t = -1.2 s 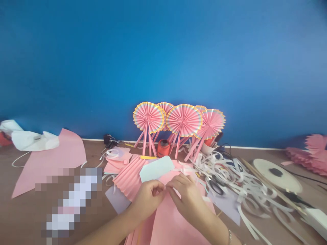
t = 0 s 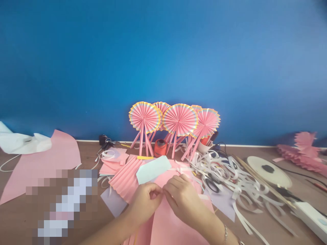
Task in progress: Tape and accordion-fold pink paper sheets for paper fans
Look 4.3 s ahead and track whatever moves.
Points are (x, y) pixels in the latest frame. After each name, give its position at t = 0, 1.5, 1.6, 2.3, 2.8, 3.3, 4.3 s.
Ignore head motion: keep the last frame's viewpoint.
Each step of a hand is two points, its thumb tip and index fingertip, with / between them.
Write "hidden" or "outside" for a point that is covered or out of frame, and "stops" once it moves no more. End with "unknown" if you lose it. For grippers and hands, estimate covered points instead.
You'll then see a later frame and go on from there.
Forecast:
flat pink paper sheet: (177, 225) (177, 226) (177, 226) (177, 226) (178, 227) (177, 226) (178, 215)
white tape backing strip: (204, 197) (204, 197) (204, 197) (204, 197) (204, 198) (201, 197) (243, 154)
left hand: (160, 195)/(163, 199) (160, 196)/(164, 200) (160, 195)/(163, 200) (162, 193)/(163, 198) (159, 196)/(163, 200) (160, 194)/(163, 198) (147, 188)/(148, 184)
right hand: (169, 189)/(167, 198) (169, 190)/(167, 198) (169, 190)/(166, 198) (169, 190)/(165, 199) (169, 191)/(168, 201) (170, 192)/(165, 200) (258, 159)/(252, 157)

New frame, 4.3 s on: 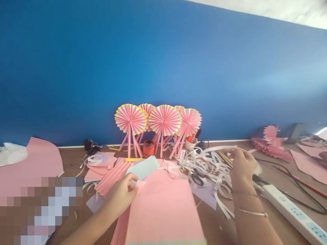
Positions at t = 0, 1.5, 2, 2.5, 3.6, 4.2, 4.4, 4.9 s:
flat pink paper sheet: (165, 211) hidden (155, 221) stops
white tape backing strip: (221, 148) (191, 157) hidden hidden hidden hidden hidden hidden
thin yellow paper strip: hidden hidden (181, 170) (181, 170) (149, 189) (137, 193) (135, 196) (134, 198)
right hand: (232, 151)/(228, 150) (198, 162)/(195, 165) (196, 163)/(194, 164) (202, 166)/(201, 169) (153, 188)/(155, 192) (143, 189)/(149, 197) (143, 193)/(147, 200) (143, 194)/(144, 201)

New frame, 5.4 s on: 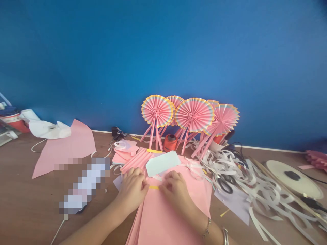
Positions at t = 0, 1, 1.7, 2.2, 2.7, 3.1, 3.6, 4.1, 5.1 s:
wider yellow paper strip: (155, 151) (155, 151) (155, 151) (155, 152) (155, 149) (159, 158) (164, 161) (168, 177) (155, 160)
black-handled scissors: (222, 184) (222, 184) (222, 184) (222, 184) (222, 180) (221, 175) (228, 179) (188, 173) (181, 176)
left hand: (143, 184)/(144, 190) (141, 185)/(145, 187) (143, 153)/(145, 157) (147, 150)/(151, 148) (152, 151)/(153, 150) (157, 160)/(156, 158) (160, 169)/(158, 159) (173, 177)/(170, 182) (160, 162)/(160, 165)
right hand: (164, 187)/(165, 194) (168, 188)/(167, 186) (204, 172)/(196, 169) (220, 173)/(211, 169) (231, 181)/(220, 174) (234, 182)/(220, 170) (225, 183)/(216, 168) (180, 177)/(183, 168) (175, 183)/(175, 176)

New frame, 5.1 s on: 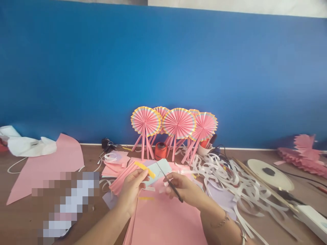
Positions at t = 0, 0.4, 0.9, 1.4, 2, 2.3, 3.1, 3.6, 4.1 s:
wider yellow paper strip: (145, 169) (154, 176) (149, 170) (144, 166) (141, 165) (150, 170) (150, 172) (142, 165) (154, 175)
black-handled scissors: (170, 183) (171, 181) (167, 185) (163, 184) (165, 181) (164, 184) (170, 175) (173, 173) (169, 176)
left hand: (149, 171)/(150, 174) (161, 182)/(159, 180) (153, 176)/(150, 170) (149, 171)/(148, 167) (149, 170)/(145, 166) (155, 175)/(154, 168) (155, 178)/(153, 171) (143, 172)/(141, 166) (157, 182)/(156, 170)
right hand: (164, 190)/(165, 183) (165, 186)/(166, 176) (159, 192)/(161, 184) (160, 192)/(159, 188) (164, 186)/(160, 186) (163, 188)/(159, 189) (169, 177)/(164, 176) (167, 174)/(170, 170) (168, 180)/(163, 177)

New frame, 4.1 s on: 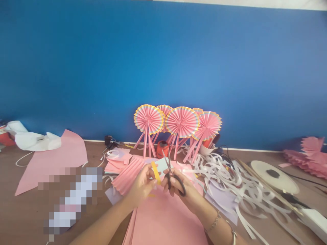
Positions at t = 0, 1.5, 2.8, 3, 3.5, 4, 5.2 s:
wider yellow paper strip: (156, 173) (148, 161) stops
black-handled scissors: (171, 174) (168, 179) (162, 187) stops
left hand: (159, 179)/(157, 168) (153, 168)/(150, 162) (151, 167)/(147, 163) (150, 168)/(146, 163) (151, 168)/(146, 163) (151, 168)/(146, 163) (150, 165)/(151, 167)
right hand: (170, 178)/(165, 175) (161, 183)/(164, 179) (158, 197)/(157, 189) stops

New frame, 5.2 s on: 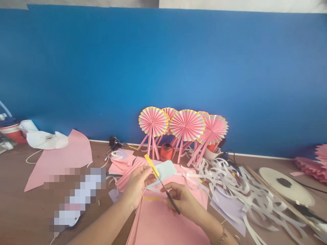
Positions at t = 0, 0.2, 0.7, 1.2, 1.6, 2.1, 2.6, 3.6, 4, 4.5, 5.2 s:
wider yellow paper strip: (152, 165) (153, 167) (153, 168) (155, 169) (157, 170) (166, 182) (157, 172) (157, 174) stops
black-handled scissors: (166, 191) (166, 191) (167, 192) (203, 181) (225, 170) (180, 184) (175, 185) (171, 192) stops
left hand: (154, 167)/(155, 170) (155, 168)/(156, 172) (154, 168)/(155, 172) (156, 170)/(156, 174) (157, 172)/(158, 176) (165, 182)/(163, 188) (156, 170)/(156, 172) (158, 174)/(158, 175) stops
right hand: (161, 202)/(162, 194) (161, 202)/(161, 193) (167, 204)/(165, 194) (202, 177)/(199, 173) (226, 165)/(222, 163) (169, 191)/(174, 181) (172, 193)/(170, 187) (172, 203)/(167, 200) (174, 202)/(167, 198) (173, 201)/(167, 200) (171, 202)/(166, 199)

